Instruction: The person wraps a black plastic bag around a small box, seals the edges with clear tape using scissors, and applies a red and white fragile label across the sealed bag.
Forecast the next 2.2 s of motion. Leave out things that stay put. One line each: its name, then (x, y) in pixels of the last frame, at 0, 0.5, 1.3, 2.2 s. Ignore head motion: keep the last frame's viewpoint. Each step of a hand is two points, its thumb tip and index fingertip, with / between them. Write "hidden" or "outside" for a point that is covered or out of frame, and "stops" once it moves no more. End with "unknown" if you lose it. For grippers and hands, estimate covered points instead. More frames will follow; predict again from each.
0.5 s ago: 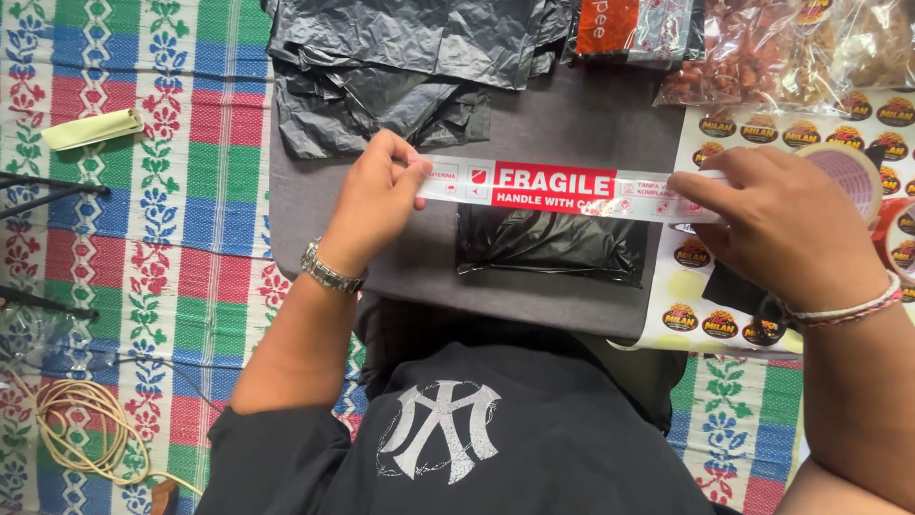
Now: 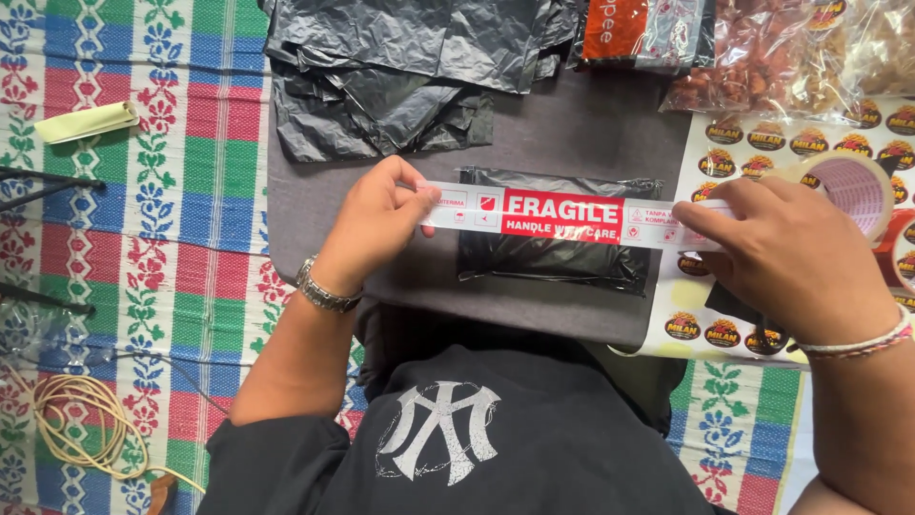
right hand: (706, 260)/(686, 211) (717, 237)/(691, 202) (703, 236)/(686, 206) (675, 211)/(668, 219)

